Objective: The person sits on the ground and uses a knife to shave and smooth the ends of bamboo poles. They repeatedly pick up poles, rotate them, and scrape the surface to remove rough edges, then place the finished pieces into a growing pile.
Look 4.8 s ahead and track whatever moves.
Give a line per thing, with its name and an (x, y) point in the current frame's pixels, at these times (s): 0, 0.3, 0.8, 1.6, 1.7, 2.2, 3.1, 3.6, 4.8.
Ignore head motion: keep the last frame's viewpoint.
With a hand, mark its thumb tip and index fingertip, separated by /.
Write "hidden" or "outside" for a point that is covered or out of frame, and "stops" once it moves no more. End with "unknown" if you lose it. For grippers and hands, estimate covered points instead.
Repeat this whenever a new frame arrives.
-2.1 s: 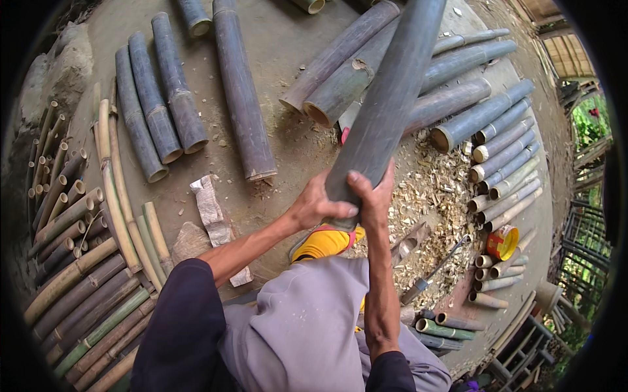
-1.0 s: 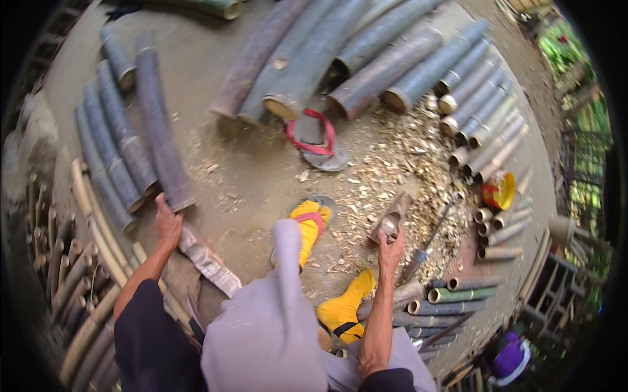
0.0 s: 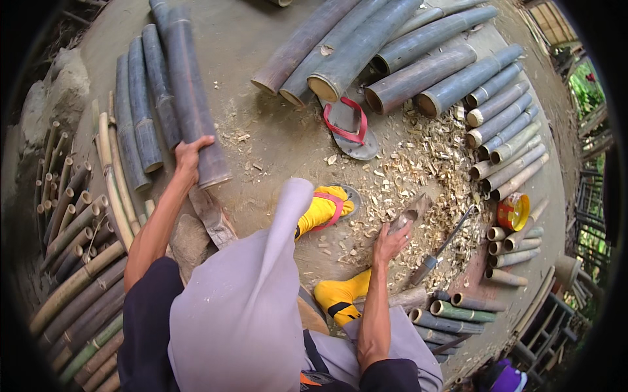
thick purple-gray bamboo tube: (192, 98) (145, 108) (146, 106) (153, 108) stops
small notched wooden block: (410, 215) (410, 216) (368, 210) (400, 201) (395, 203) (412, 204) (413, 205) stops
left hand: (210, 139)/(204, 139) (166, 139)/(156, 139) (180, 115)/(166, 95) (219, 140)/(219, 120) (240, 134)/(242, 114) (366, 122)/(369, 93) (371, 129)/(366, 100) (306, 116)/(287, 99) (294, 63)/(298, 75)
right hand: (387, 225)/(412, 221) (390, 228)/(412, 221) (366, 237)/(376, 224) (409, 223)/(412, 213) (408, 228)/(411, 216) (419, 227)/(421, 218) stops

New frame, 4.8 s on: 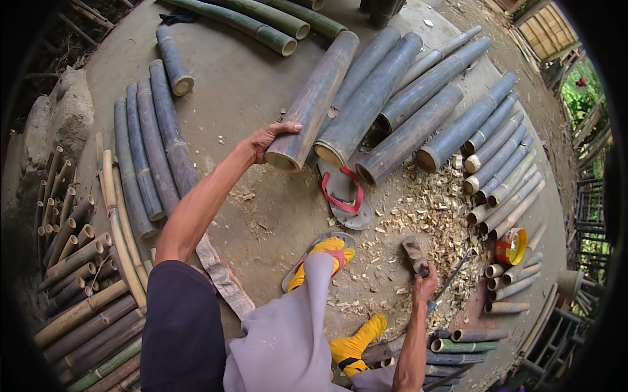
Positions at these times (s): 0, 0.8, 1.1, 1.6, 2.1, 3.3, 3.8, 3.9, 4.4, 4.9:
thick brown bamboo tube: (314, 100) (422, 185) (431, 246) (418, 275) (390, 293) stops
small notched wooden block: (415, 255) (430, 262) (430, 262) (430, 262) (430, 262) (423, 258) (417, 254) (418, 259) (411, 249) (411, 249)
long straight knife: (446, 284) (446, 284) (446, 284) (446, 284) (446, 284) (445, 287) (448, 299) (448, 309) stops
left hand: (300, 124)/(302, 132) (349, 269)/(351, 211) (398, 253)/(395, 259) (351, 319)/(367, 288) (393, 257)/(411, 237) (395, 241)/(412, 235) (393, 240)/(412, 234) (397, 243)/(413, 239) (382, 227)/(403, 213) (311, 213)/(315, 203)
right hand: (420, 276)/(424, 266) (407, 226)/(408, 206) (462, 248)/(440, 218) (402, 280)/(416, 271) (375, 301)/(400, 295) (411, 296)/(427, 298) (431, 294)/(426, 301) (437, 300)/(428, 309) (456, 353)/(465, 350) (339, 380)/(346, 377)

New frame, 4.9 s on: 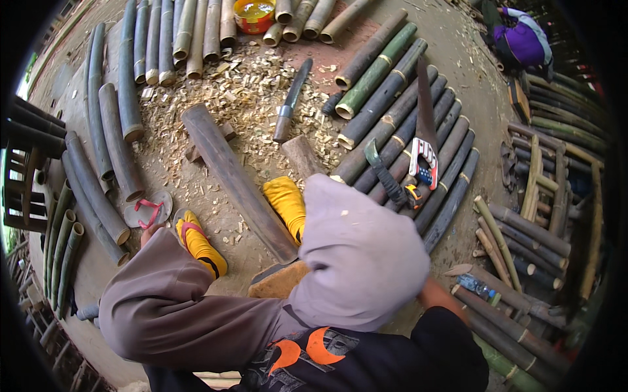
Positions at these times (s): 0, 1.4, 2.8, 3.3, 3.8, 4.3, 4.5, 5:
thick brown bamboo tube: (238, 184) (240, 179) (229, 169) (228, 169) (228, 174) (224, 168) (223, 167) (224, 175)
curved knife with black handle: (384, 172) (384, 172) (383, 175) (323, 83) (314, 91) stops
hand saw with stars-and-stripes handle: (425, 137) (425, 137) (425, 137) (425, 137) (427, 140) (399, 107) (356, 59) (321, 38)
left hand: (167, 238)/(165, 231) (210, 131)/(204, 115) (200, 135)/(195, 114) (196, 133)/(193, 114) (194, 135)/(191, 118) (194, 135)/(188, 117) (193, 134)/(189, 117) (188, 133)/(184, 116)
right hand: (359, 240)/(361, 230) (327, 251)/(329, 245) (387, 202)/(397, 186) (307, 98)/(324, 91) (404, 177)/(418, 166) (390, 128)/(400, 122) (341, 81)/(352, 69) (369, 125)/(375, 114)

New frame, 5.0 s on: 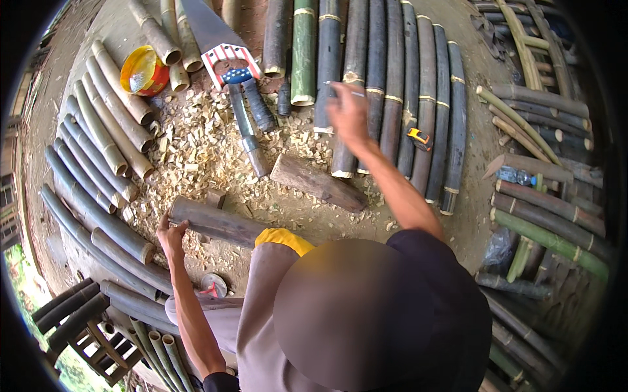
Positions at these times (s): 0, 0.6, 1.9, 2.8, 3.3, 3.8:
purple-gray bamboo pole: (392, 93) (392, 93) (392, 93) (392, 93) (392, 93) (404, 87)
right hand: (333, 99)/(331, 85) (443, 181)/(453, 177) (432, 167)/(446, 164) (436, 191)/(454, 185) (374, 173)/(393, 148) (394, 168)/(407, 153)

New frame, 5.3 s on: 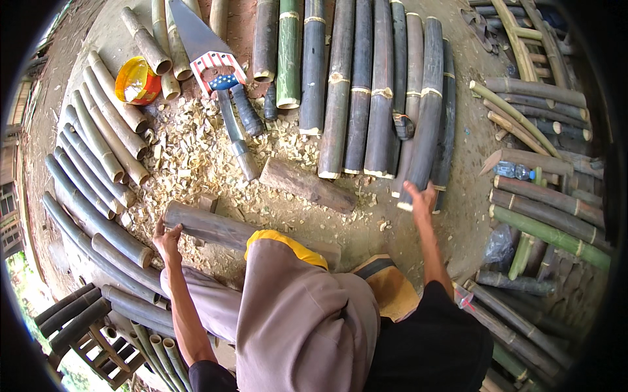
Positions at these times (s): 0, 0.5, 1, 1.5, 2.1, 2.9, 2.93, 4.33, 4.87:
dark bamboo pole with one middle node: (429, 106) (204, 121) (144, 201) (148, 251) (156, 274) (161, 269) (160, 269) (240, 105) (453, 132)
left hand: (179, 228)/(163, 216) (209, 204)/(201, 187) (203, 207)/(195, 200) (184, 239)/(180, 236) (210, 262)/(218, 251) (219, 256)/(222, 245) (219, 256)/(222, 244) (233, 224)/(218, 204) (229, 239)/(222, 228)
right hand: (406, 183)/(423, 179) (281, 239)/(284, 203) (293, 217)/(291, 195) (286, 200)/(277, 189) (245, 214)/(235, 208) (252, 275)/(240, 239) (252, 275)/(239, 239) (290, 207)/(304, 159) (444, 189)/(464, 176)

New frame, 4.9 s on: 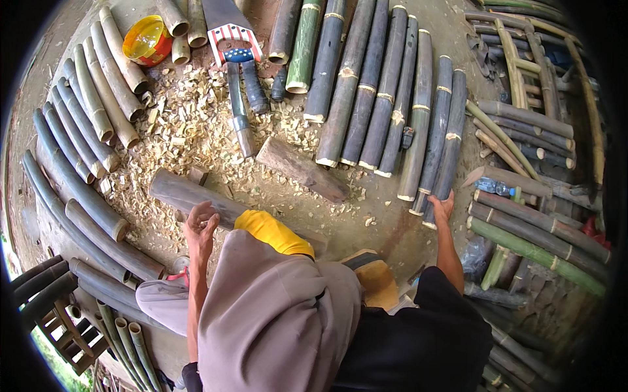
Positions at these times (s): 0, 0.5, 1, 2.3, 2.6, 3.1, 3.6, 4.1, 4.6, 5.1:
dark bamboo pole with two nodes: (438, 132) (436, 128) (438, 123) (194, 148) (151, 212) (164, 229) (164, 230) (166, 231) (167, 233) (170, 228)
blue-black bamboo pole: (326, 49) (326, 49) (326, 49) (326, 49) (326, 49) (333, 37) (343, 66) (262, 83) (356, 89) (213, 120)
left hand: (218, 216)/(211, 203) (227, 211)/(220, 199) (224, 211)/(219, 199) (221, 162)/(220, 152) (147, 204)/(149, 198) (157, 220)/(162, 219) (161, 224)/(165, 222) (165, 224)/(170, 222) (163, 225)/(169, 223) (164, 219)/(170, 215)
right hand: (431, 197)/(450, 187) (416, 190)/(432, 185) (414, 185)/(439, 175) (304, 215)/(306, 183) (331, 161)/(336, 144) (305, 101)/(335, 74) (330, 147)/(335, 138) (297, 198)/(298, 176) (344, 198)/(354, 179) (290, 232)/(296, 192)

